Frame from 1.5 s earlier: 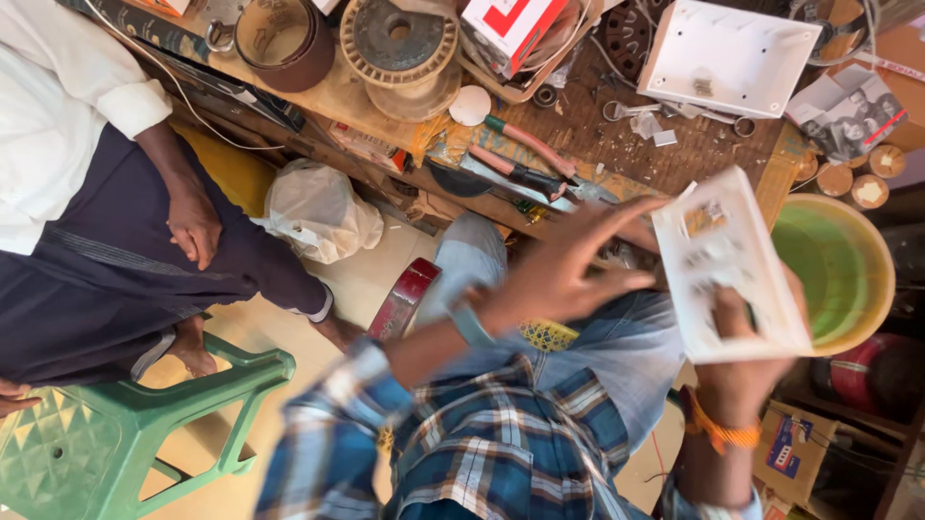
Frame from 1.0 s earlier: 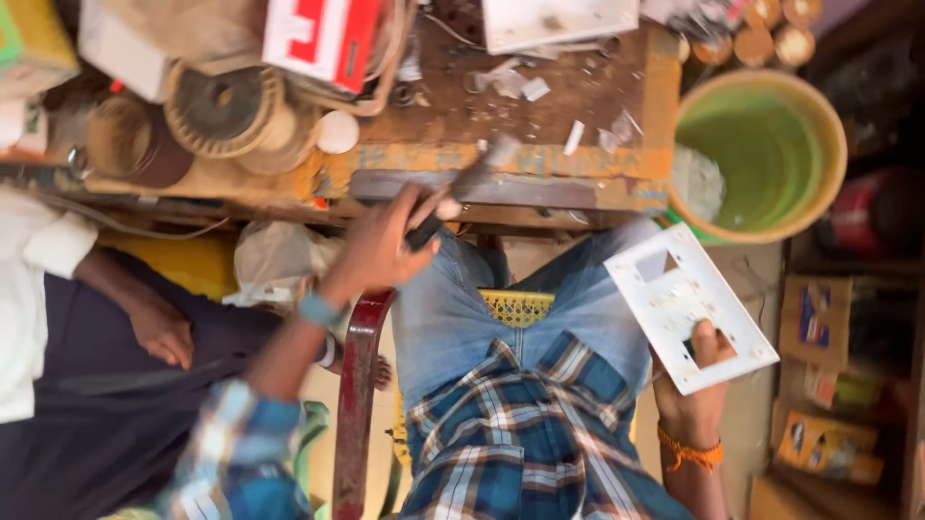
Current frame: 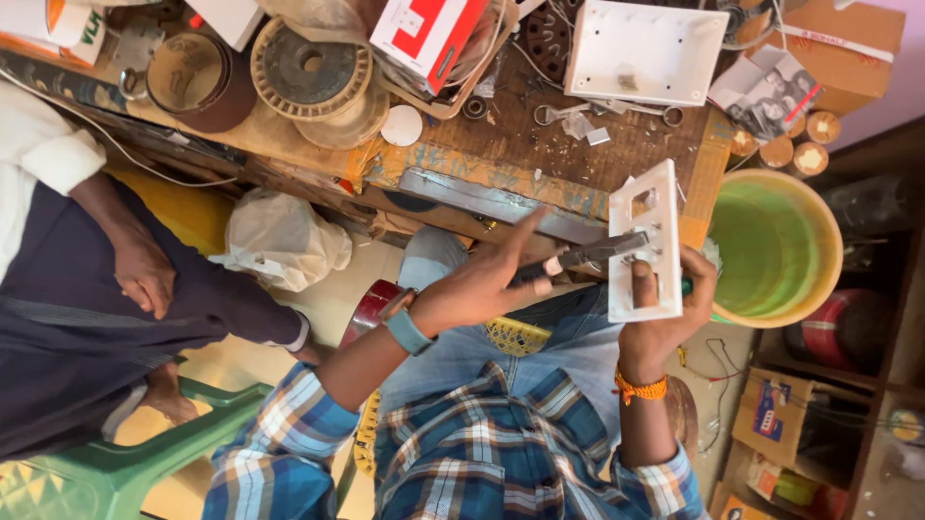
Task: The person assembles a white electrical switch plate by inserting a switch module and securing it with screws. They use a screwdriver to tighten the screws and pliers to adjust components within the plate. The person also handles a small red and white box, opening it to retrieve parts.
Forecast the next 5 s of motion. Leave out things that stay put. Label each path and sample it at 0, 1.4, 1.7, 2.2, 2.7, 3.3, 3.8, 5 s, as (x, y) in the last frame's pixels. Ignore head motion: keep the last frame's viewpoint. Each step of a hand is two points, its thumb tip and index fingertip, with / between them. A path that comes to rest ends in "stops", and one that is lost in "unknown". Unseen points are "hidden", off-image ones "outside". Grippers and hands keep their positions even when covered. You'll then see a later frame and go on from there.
white switch plate: (645, 243) (712, 277) (729, 300) (682, 318) (680, 294) (710, 276) (630, 242) (528, 244)
pink-handled pliers: (567, 259) (492, 265) (467, 302) (588, 318) (578, 291) (587, 288) (543, 241) (466, 229)
green-handled screwdriver: (685, 286) hidden (708, 348) (738, 361) (707, 349) (735, 335) (672, 368) (643, 274)
left hand: (547, 286)/(545, 196) (507, 310)/(542, 264) (489, 343)/(515, 282) (520, 328)/(560, 256) (530, 298)/(575, 241) (552, 286)/(563, 254) (499, 246)/(521, 210) (450, 235)/(471, 200)
right hand: (638, 259)/(672, 250) (680, 318)/(697, 297) (746, 324)/(729, 315) (682, 344)/(712, 337) (661, 324)/(706, 319) (684, 315)/(739, 313) (717, 350)/(725, 315) (645, 285)/(657, 263)

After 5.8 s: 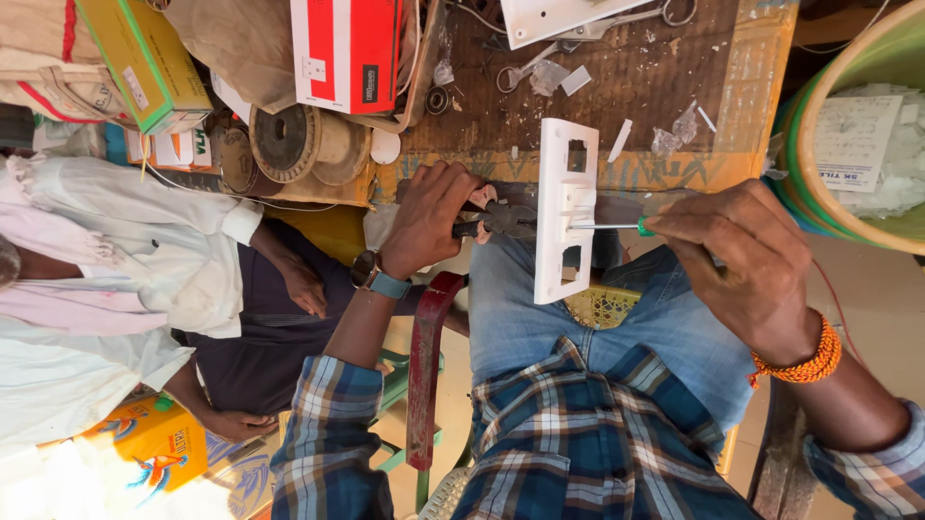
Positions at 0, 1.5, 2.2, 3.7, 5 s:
white switch plate: (567, 211) (577, 195) (618, 157) (572, 225) (528, 236)
pink-handled pliers: (487, 217) (494, 210) (493, 201) hidden (206, 314)
green-handled screwdriver: (645, 227) (657, 230) (655, 207) (687, 274) (614, 286)
left hand: (459, 226)/(476, 186) (473, 223)/(479, 183) (489, 215)/(493, 168) (545, 271)/(518, 199) (492, 283)/(483, 229)
right hand: (664, 227)/(662, 220) (685, 242)/(696, 259) (632, 190)/(642, 147) (609, 278)/(628, 246) (567, 304)/(571, 237)

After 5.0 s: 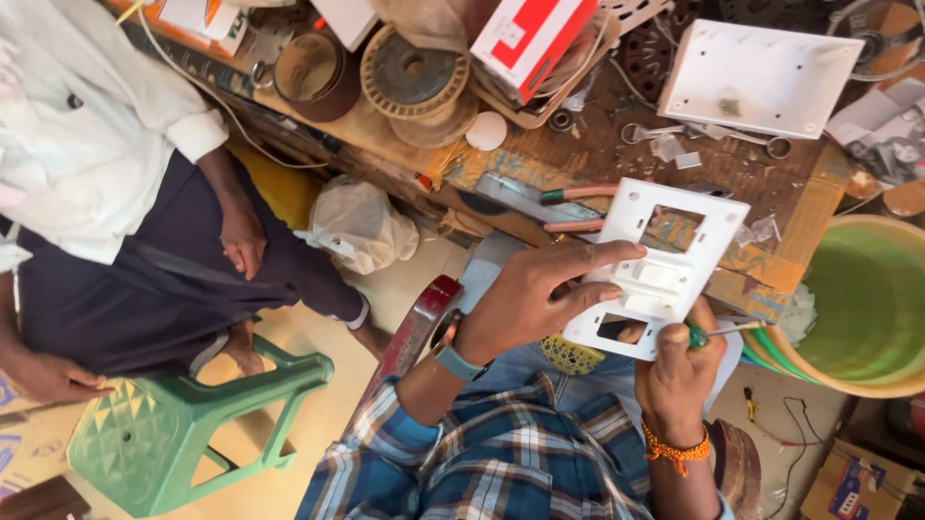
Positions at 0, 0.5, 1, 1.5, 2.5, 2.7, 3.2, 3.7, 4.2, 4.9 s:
white switch plate: (655, 269) (648, 286) (625, 281) (667, 299) (880, 356) (840, 348) (771, 315) (865, 319) (783, 330) (779, 321)
pink-handled pliers: (604, 207) (604, 207) (604, 207) (604, 207) (724, 271) (760, 283) (665, 258) (569, 179) (616, 241) (587, 259)
green-handled screwdriver: (707, 334) (693, 350) (701, 353) (709, 338) hidden hidden (819, 356) (880, 361) (833, 369) (809, 370)
left hand: (619, 297)/(633, 248) (610, 286)/(619, 260) (591, 301)/(599, 263) (589, 294)/(604, 243) (624, 300)/(627, 277) (653, 303)/(651, 227) (605, 243)/(704, 181) (622, 239)/(596, 209) (599, 257)/(694, 213) (615, 254)/(667, 205)
right hand: (679, 336)/(653, 285) (666, 346)/(646, 302) (647, 324)/(691, 290) (638, 321)/(679, 256) (877, 396)/(870, 318) (828, 393)/(835, 304) (733, 339)/(791, 279) (847, 359)/(874, 294) (770, 350)/(808, 292) (712, 353)/(797, 280)

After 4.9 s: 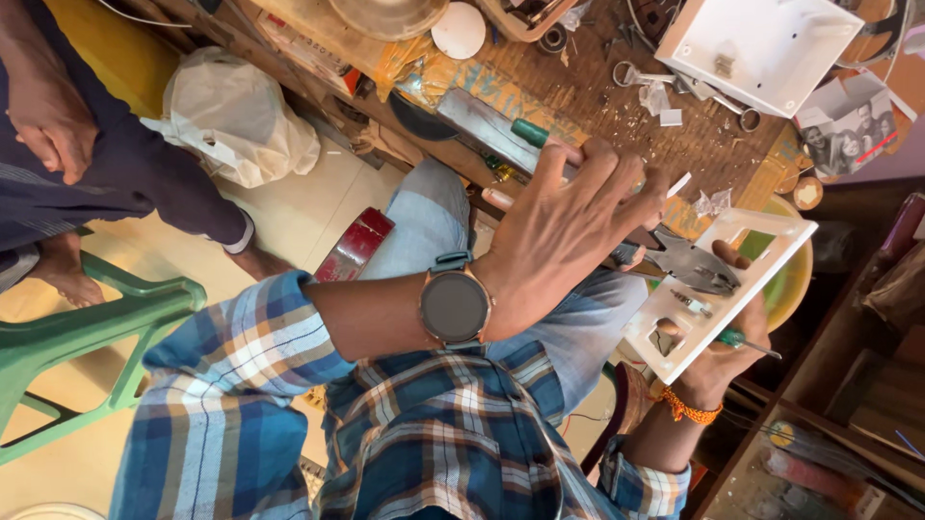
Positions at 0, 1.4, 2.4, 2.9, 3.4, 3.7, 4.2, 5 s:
white switch plate: (718, 293) (574, 229) (579, 228) (583, 232) (593, 230) stops
pink-handled pliers: (643, 243) (541, 181) (542, 179) (543, 182) (549, 183) (547, 182) (552, 182) (544, 186)
green-handled screwdriver: (736, 339) (672, 269) (694, 259) (700, 264) (686, 260) (686, 255) (690, 258) (672, 258)
left hand: (586, 212)/(660, 168) (510, 180)/(527, 143) (505, 179)/(531, 147) (497, 180)/(533, 144) (499, 177)/(539, 147) (505, 180)/(535, 150) (508, 181)/(539, 148) (493, 177)/(533, 151)
right hand: (659, 320)/(735, 255) (662, 275)/(684, 255) (684, 291)/(675, 245) (695, 278)/(684, 239) (677, 280)/(678, 235) (696, 284)/(689, 241) (685, 287)/(684, 247) (699, 287)/(676, 239)

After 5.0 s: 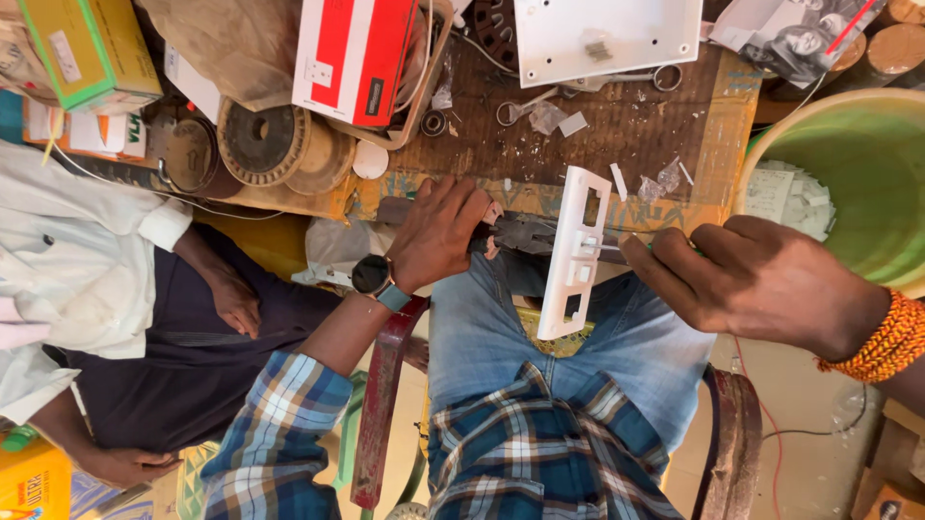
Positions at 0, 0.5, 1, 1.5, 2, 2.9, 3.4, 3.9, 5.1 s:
white switch plate: (575, 253) (576, 253) (585, 242) (580, 237) (825, 283) (647, 158) stops
pink-handled pliers: (494, 231) (497, 230) (505, 225) (520, 221) (555, 156) (524, 165) stops
green-handled screwdriver: (647, 250) (644, 251) (749, 189) (808, 257) (875, 335) (752, 194) hidden hidden (323, 42)
large red and white lidded box: (353, 52) (353, 52) (353, 52) (353, 52) (353, 52) (194, 37) (185, 48) (189, 41) (226, 43)
left hand: (469, 235)/(482, 202) (474, 234)/(485, 200) (493, 227)/(500, 187) (491, 237)/(506, 191) (578, 189)/(544, 112) (206, 20)/outside (137, 37)/(57, 0) (194, 58)/outside (179, 46)/(157, 10)
right hand: (703, 269)/(636, 231) (626, 245)/(668, 270) (696, 239)/(700, 202) (712, 211)/(653, 180) (843, 333)/(834, 270) (734, 196)/(784, 132) unknown

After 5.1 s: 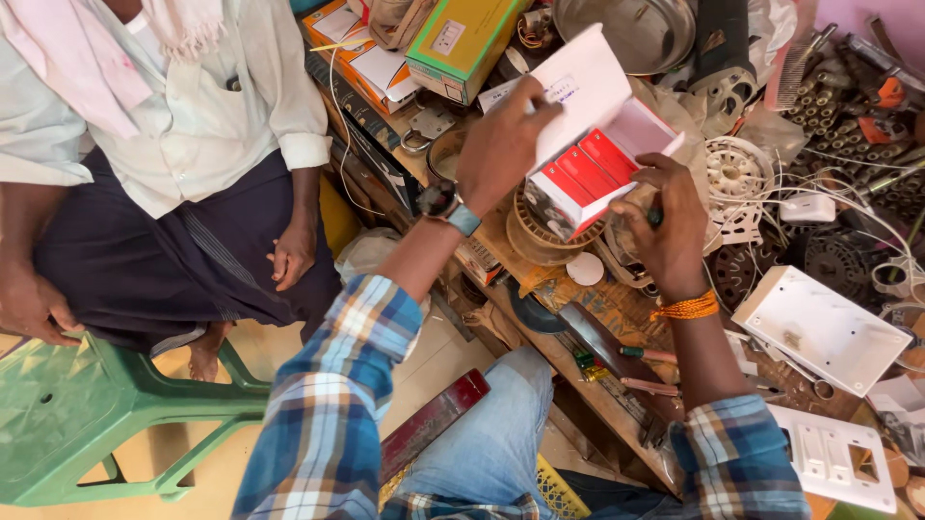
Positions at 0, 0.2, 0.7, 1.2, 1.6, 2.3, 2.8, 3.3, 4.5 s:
green-handled screwdriver: (655, 214) (660, 233) (669, 250) (652, 169) (733, 220) (913, 332) outside (688, 510) outside
large red and white lidded box: (600, 162) (609, 168) (625, 185) (613, 192) (602, 175) (598, 156) (580, 167) (593, 183) (593, 183)
small red, black and white box: (608, 156) (608, 156) (608, 156) (650, 180) (650, 157) outside (799, 506) (711, 487) outside
left hand: (548, 126)/(559, 101) (606, 170)/(578, 120) (620, 213)/(605, 145) (624, 223)/(624, 104) (622, 202)/(620, 95) (596, 218)/(602, 153) (546, 213)/(570, 145) (629, 418)/(639, 384) outside/(602, 454)
right hand: (611, 203)/(641, 177) (608, 222)/(647, 203) (633, 241)/(647, 216) (625, 205)/(640, 177) (634, 174)/(668, 137) outside (732, 502)/(714, 474) (680, 484)/(665, 444) (591, 500)/(605, 465)

